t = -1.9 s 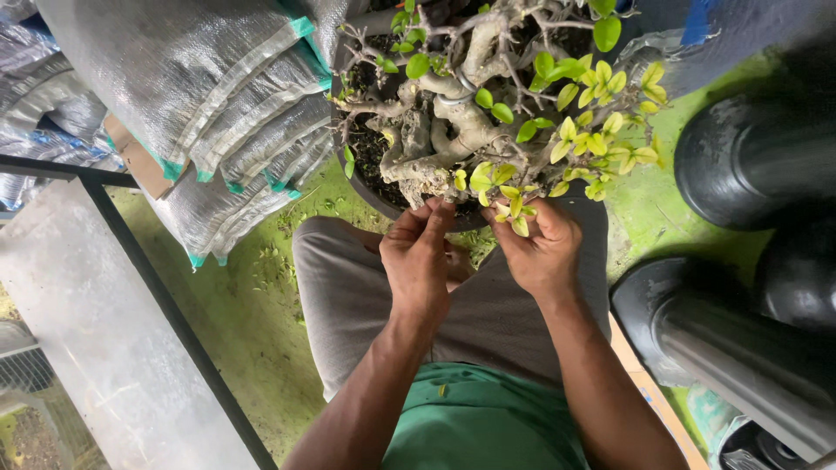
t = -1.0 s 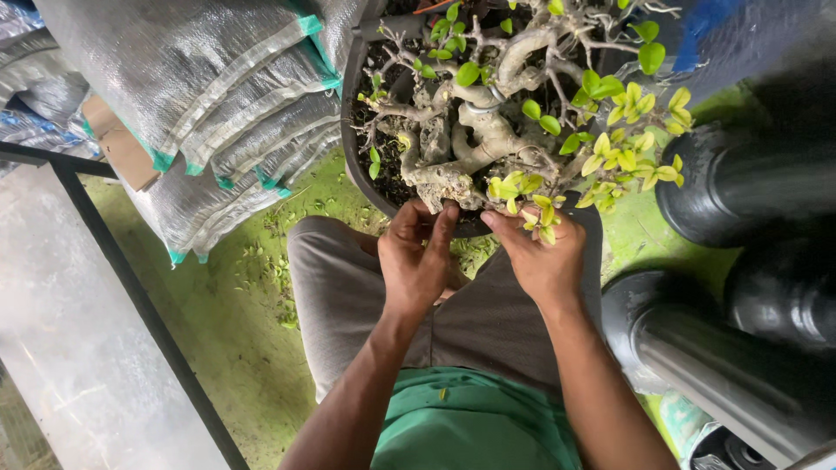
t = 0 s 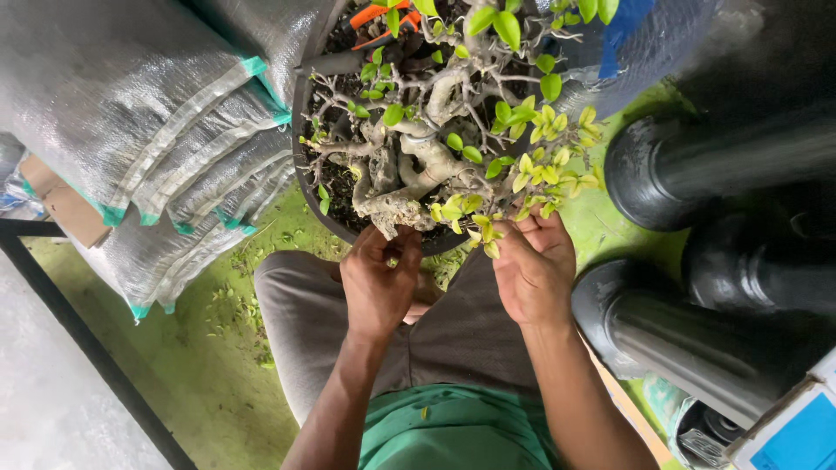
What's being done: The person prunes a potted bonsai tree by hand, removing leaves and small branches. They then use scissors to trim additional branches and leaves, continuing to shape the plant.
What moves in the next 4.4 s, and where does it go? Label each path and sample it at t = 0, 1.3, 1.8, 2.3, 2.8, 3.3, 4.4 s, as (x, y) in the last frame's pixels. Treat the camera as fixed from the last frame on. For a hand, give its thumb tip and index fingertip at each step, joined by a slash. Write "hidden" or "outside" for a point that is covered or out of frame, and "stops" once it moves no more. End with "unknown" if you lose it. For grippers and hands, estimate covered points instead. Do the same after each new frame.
potted bonsai tree: (438, 107) (440, 103) (431, 97) (426, 100) (426, 96) stops
left hand: (411, 239)/(409, 241) (423, 237)/(417, 241) (403, 234)/(402, 242) (400, 233)/(398, 236) (394, 231)/(396, 235) (391, 231)/(390, 233) (383, 232)/(384, 244)
right hand: (498, 227)/(525, 213) (516, 225)/(525, 224) (516, 255)/(534, 252) (518, 211)/(533, 216) (517, 211)/(527, 208) (502, 239)/(521, 216) (473, 239)/(531, 256)

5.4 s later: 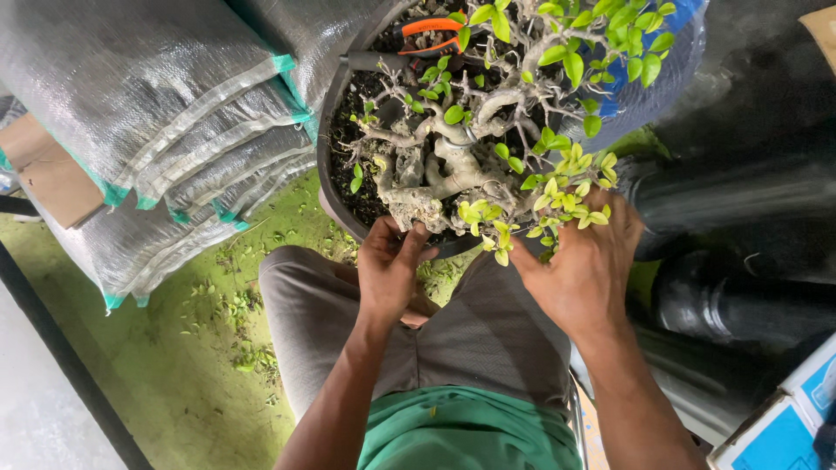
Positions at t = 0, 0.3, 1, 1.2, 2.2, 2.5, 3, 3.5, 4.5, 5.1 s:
potted bonsai tree: (473, 102) (473, 100) (471, 107) (467, 107) (484, 109) (488, 103) (495, 101) (499, 99) (516, 96) (513, 98)
left hand: (417, 229)/(409, 239) (416, 228)/(412, 237) (411, 228)/(410, 236) (410, 226)/(409, 233) (409, 254)/(379, 238) (458, 231)/(462, 211) (449, 223)/(485, 189) (456, 203)/(480, 188) (483, 213)/(533, 158) (493, 218)/(543, 162)
right hand: (505, 231)/(561, 269) (508, 235)/(554, 260) (492, 270)/(535, 248) (482, 273)/(485, 261) (467, 244)/(468, 252) (466, 240)/(464, 248) (476, 239)/(473, 249) (486, 232)/(478, 244) (519, 238)/(511, 238) (532, 247)/(530, 249)

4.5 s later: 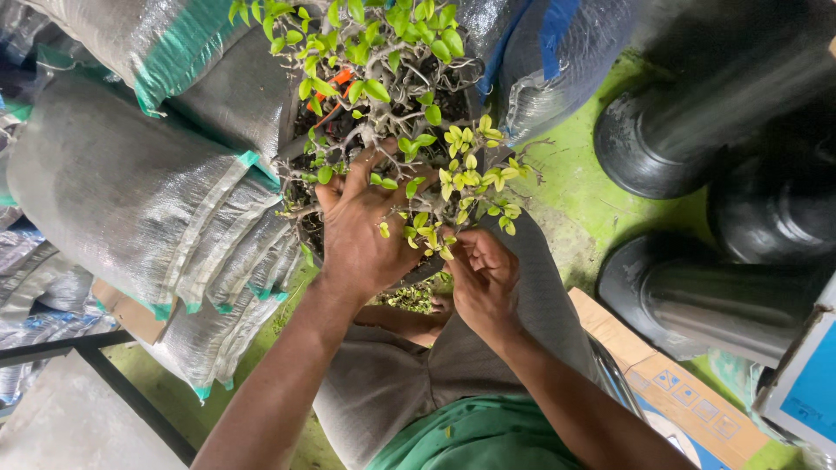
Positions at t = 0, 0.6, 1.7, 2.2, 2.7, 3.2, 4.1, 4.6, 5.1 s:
potted bonsai tree: (388, 128) (385, 131) (386, 130) (387, 128) (383, 130) (381, 133) stops
left hand: (403, 238)/(421, 175) (413, 239)/(429, 176) (414, 239)/(427, 174) (446, 232)/(428, 177) (443, 237)/(423, 179) (426, 234)/(413, 193) (436, 245)/(402, 219) (436, 236)/(399, 227) (422, 223)/(398, 219)
right hand: (453, 245)/(448, 247) (468, 249)/(469, 251) (462, 258)/(456, 251) (458, 250)/(453, 251) (452, 257)/(447, 256) (450, 253)/(442, 256) (439, 259)/(436, 263) (463, 234)/(456, 245) (444, 277)/(438, 260)

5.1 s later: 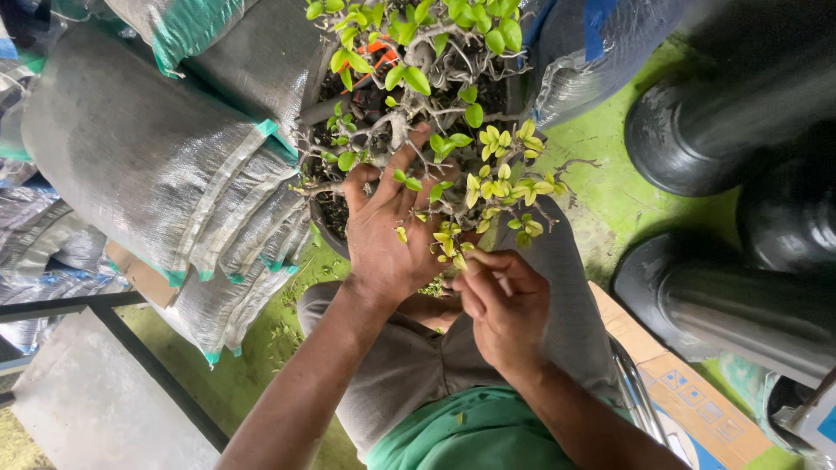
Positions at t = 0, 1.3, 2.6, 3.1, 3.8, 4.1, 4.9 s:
left hand: (455, 211)/(430, 204) (465, 232)/(438, 193) (423, 243)/(429, 210) (416, 243)/(419, 228) (453, 234)/(417, 228) (448, 233)/(416, 230) (447, 248)/(427, 194)
right hand: (473, 268)/(467, 250) (511, 225)/(508, 217) (528, 213)/(523, 209) (529, 215)/(523, 201) (503, 225)/(507, 221) (513, 235)/(504, 219) (527, 182)/(542, 178)

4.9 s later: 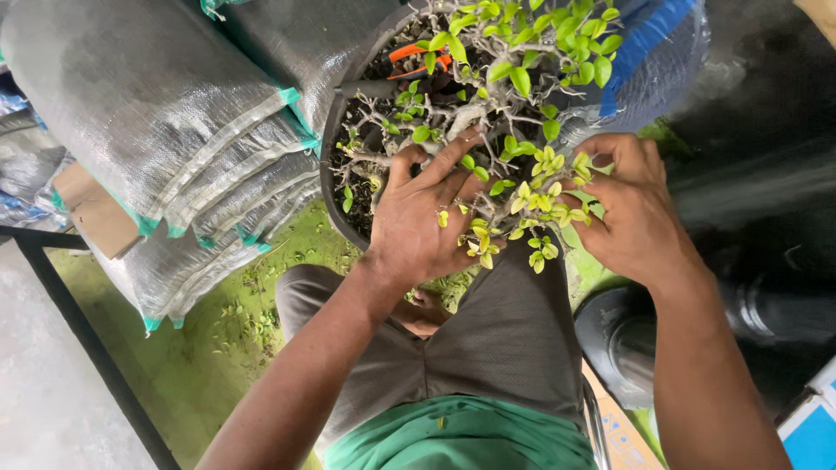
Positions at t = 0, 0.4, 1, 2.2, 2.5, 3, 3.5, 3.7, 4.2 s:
potted bonsai tree: (465, 115) (460, 114) (458, 116) (468, 115) (471, 115) (458, 116) (452, 125) (432, 119) (433, 114)
left hand: (479, 247)/(477, 190) (474, 234)/(478, 188) (469, 250)/(478, 184) (474, 242)/(480, 184) (495, 236)/(488, 180) (474, 255)/(459, 189) (402, 289)/(373, 269) (400, 264)/(398, 262) (355, 240)/(362, 246)
right hand: (562, 203)/(574, 203) (575, 217)/(573, 205) (501, 270)/(503, 265) (485, 255)/(494, 253) (490, 256)/(492, 252) (492, 250)/(505, 259) (475, 266)/(483, 260) (436, 278)/(436, 259) (408, 307)/(398, 295)

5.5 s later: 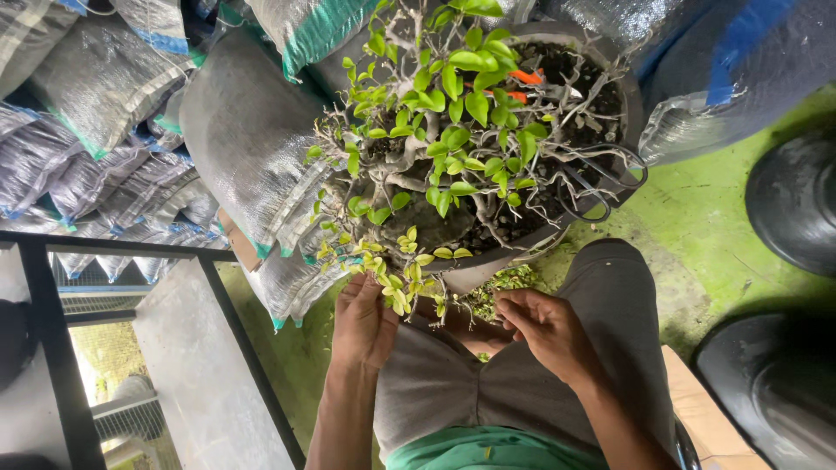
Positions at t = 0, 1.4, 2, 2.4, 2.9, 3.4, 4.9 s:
potted bonsai tree: (481, 141) (474, 151) (473, 148) (479, 146) (475, 146) (481, 147) (459, 144)
left hand: (372, 272)/(380, 274) (311, 248)/(323, 265) (327, 236)/(345, 241) (331, 239)/(345, 239) (337, 240)/(349, 240) (337, 242)/(351, 239) (324, 258)/(320, 246)
right hand: (501, 308)/(495, 298) (493, 308)/(493, 299) (496, 306)/(495, 298) (495, 308)/(495, 299) (495, 308)/(492, 300) (497, 307)/(495, 297) (571, 302)/(561, 284)

